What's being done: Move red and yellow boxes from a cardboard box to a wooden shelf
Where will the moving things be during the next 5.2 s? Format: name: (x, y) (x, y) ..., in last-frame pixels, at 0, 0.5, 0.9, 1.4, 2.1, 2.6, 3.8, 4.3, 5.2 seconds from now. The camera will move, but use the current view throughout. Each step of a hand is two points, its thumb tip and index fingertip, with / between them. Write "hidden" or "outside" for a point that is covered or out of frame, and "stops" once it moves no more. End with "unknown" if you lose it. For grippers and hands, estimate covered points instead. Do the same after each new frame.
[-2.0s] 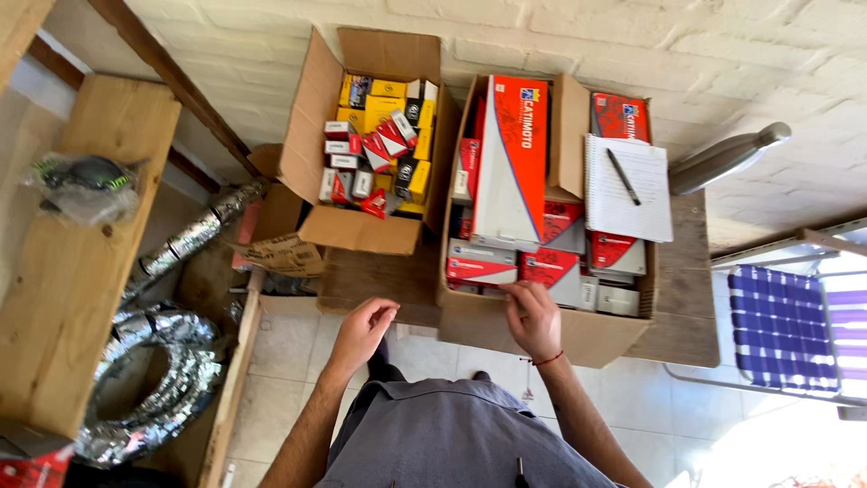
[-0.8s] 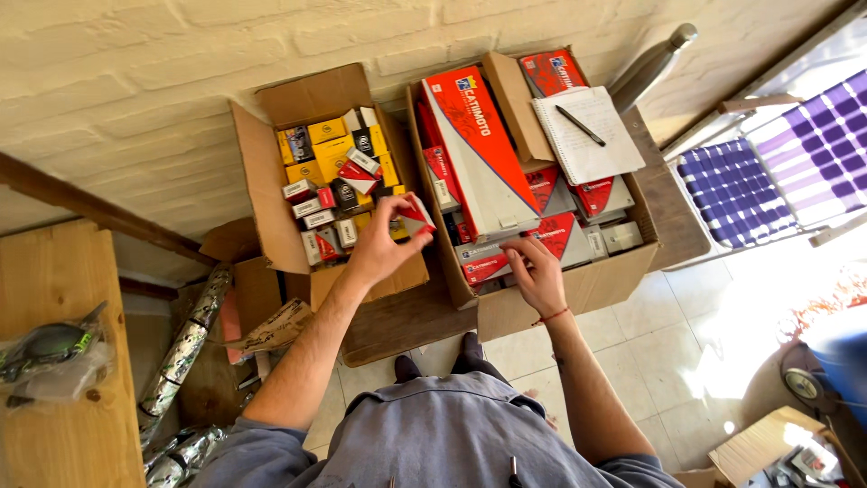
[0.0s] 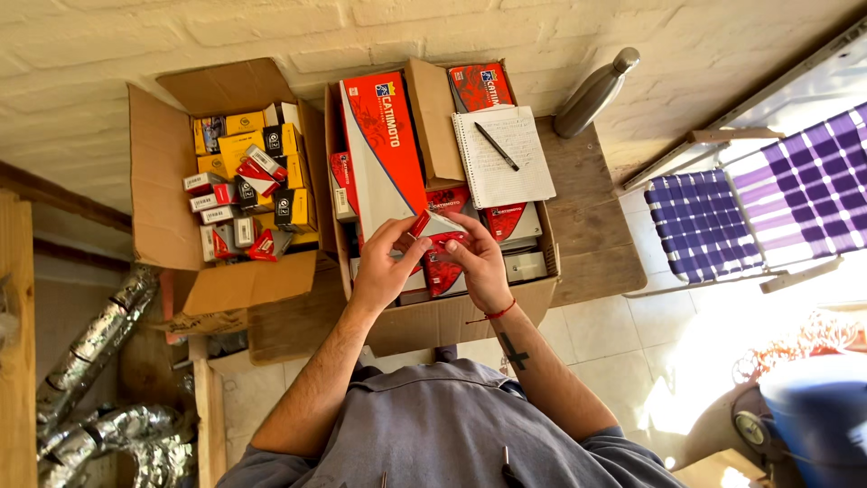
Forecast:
small red and grey box: (433, 230) (451, 225) (444, 226) (438, 230) (424, 228) (424, 235) (423, 226) (424, 228) (437, 191)
left hand: (431, 241)/(423, 218) (456, 239)/(452, 216) (433, 234)/(436, 219) (420, 243)/(425, 224) (438, 252)/(423, 213) (413, 241)/(425, 229) (408, 225)/(424, 221) (406, 222)/(416, 214) (379, 214)/(408, 208)
right hand: (447, 241)/(449, 213) (451, 245)/(458, 208) (452, 241)/(455, 206) (449, 239)/(447, 211) (425, 248)/(441, 219) (413, 247)/(410, 217) (442, 229)/(435, 199) (436, 229)/(427, 204) (425, 219)/(419, 206)

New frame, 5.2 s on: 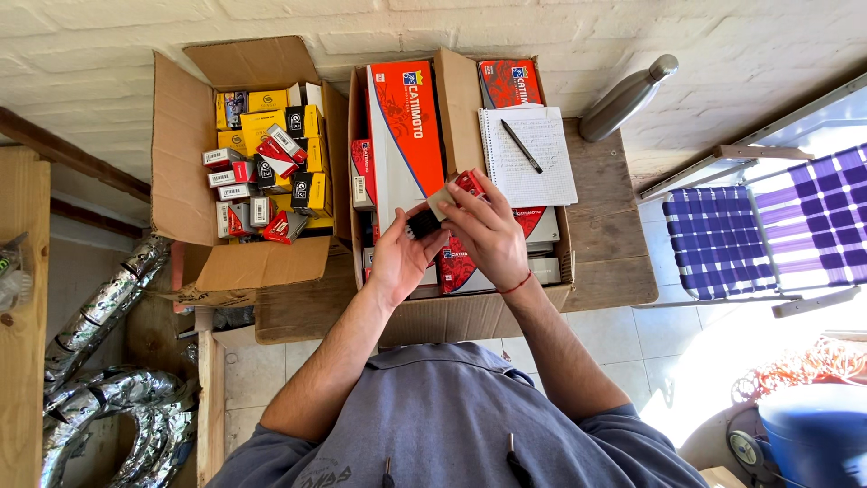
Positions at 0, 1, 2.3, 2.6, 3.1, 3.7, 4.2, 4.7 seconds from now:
small red and grey box: (461, 191) (461, 228) (417, 247) (403, 241) (376, 258) (382, 270) (379, 276) (255, 319)
black ribbed electrical part: (424, 222) (411, 223) (407, 238) (400, 237) (366, 257) (343, 280) (335, 294) (222, 350)
left hand: (397, 207)/(426, 204) (419, 235)/(416, 202) (413, 253)/(410, 220) (393, 258)/(382, 234) (365, 263)/(363, 245) (318, 279)/(325, 262) (338, 309)/(318, 278) (247, 352)/(212, 333)
right hand: (445, 218)/(440, 205) (456, 242)/(466, 210) (425, 258)/(423, 228) (416, 259)/(430, 224) (385, 274)/(389, 241) (394, 283)/(388, 261) (378, 290)/(373, 269) (274, 323)/(267, 310)

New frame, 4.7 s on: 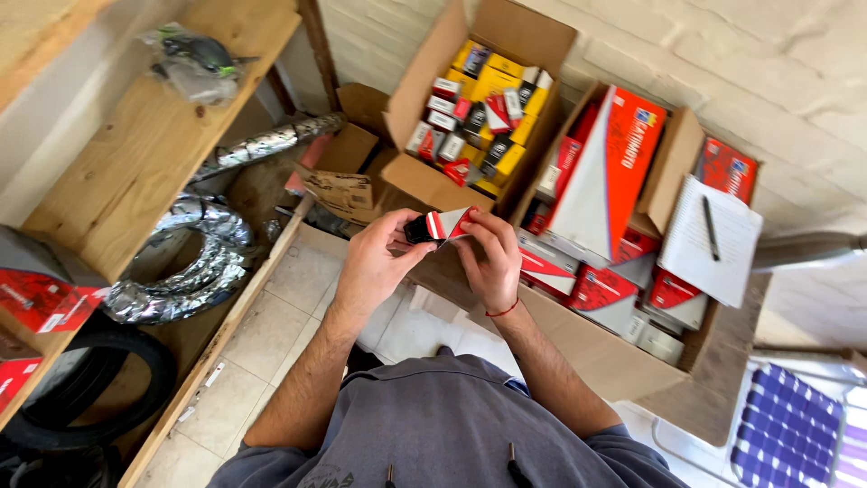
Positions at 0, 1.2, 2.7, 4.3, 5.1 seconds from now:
small red and grey box: (451, 224) (278, 217) (280, 187) outside outside
left hand: (433, 245)/(418, 213) (175, 197)/(155, 172) (206, 154)/(185, 126) unknown
right hand: (455, 237)/(464, 222) (216, 215)/(209, 190) (234, 161)/(236, 140) outside outside

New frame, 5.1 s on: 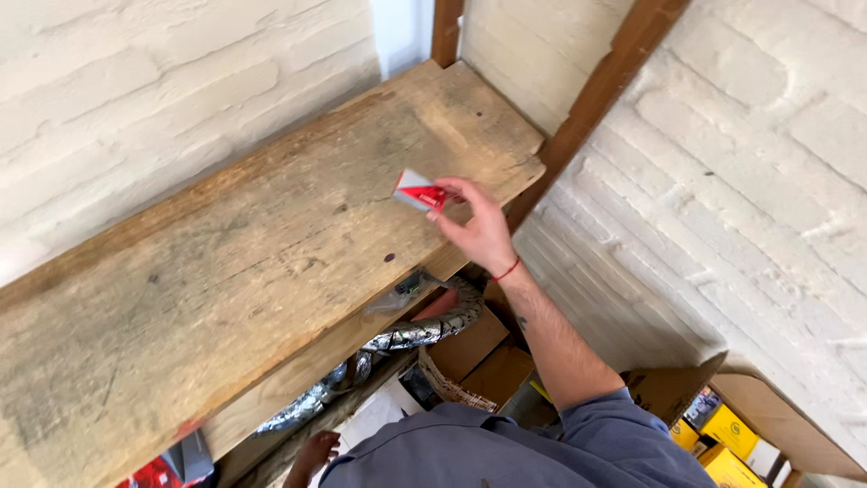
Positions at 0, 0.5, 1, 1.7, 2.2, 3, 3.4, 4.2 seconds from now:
small red and grey box: (420, 192) (297, 294) (131, 372) (62, 408) (25, 347) outside hidden hidden
left hand: (337, 429)/(345, 432) outside outside outside outside outside outside outside
right hand: (431, 215)/(438, 184) (256, 342)/(234, 291) outside outside outside outside outside outside

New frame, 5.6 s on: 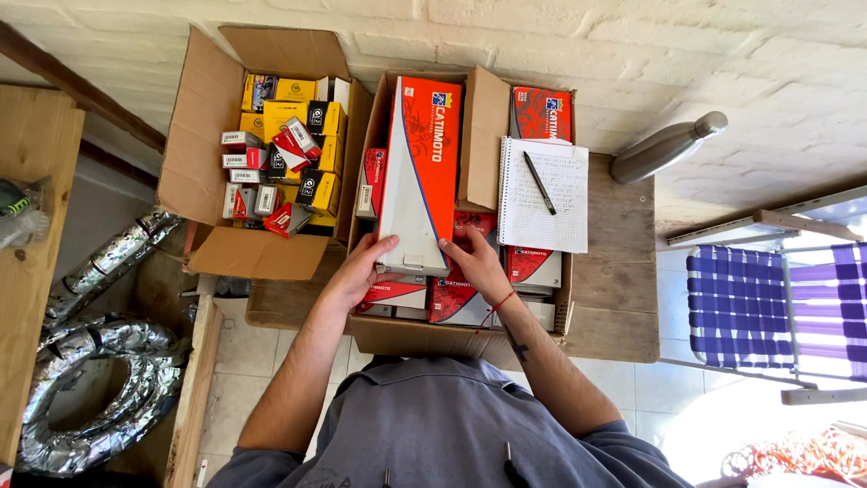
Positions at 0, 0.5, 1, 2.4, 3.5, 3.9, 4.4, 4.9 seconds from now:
long red and white Catimoto box: (421, 174) (422, 218) (427, 200) (358, 202) (385, 238) (357, 267) (353, 282) (329, 272)
left hand: (398, 236)/(392, 237) (398, 288)/(394, 280) (358, 259)/(358, 235) (287, 236)/(306, 202) (202, 279)/(238, 248) (174, 287)/(213, 245) (160, 326)/(162, 286) (87, 370)/(117, 299)
right hand: (440, 241)/(447, 239) (430, 243)/(437, 225) (432, 259)/(450, 211) (469, 273)/(468, 248) (474, 270)/(481, 231) (468, 287)/(459, 265) (481, 276)/(465, 272) (438, 299)/(432, 258)

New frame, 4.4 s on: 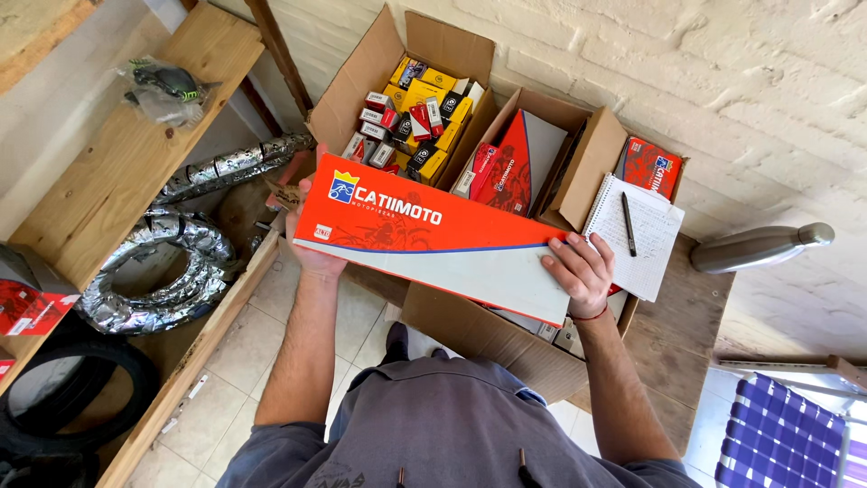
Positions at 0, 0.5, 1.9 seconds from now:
long red and white Catimoto box: (433, 237) (412, 224) (90, 162)
left hand: (292, 193)/(308, 163) (235, 198)/(268, 162) outside
right hand: (554, 267)/(541, 258) (503, 279)/(513, 240) (235, 204)/(206, 188)

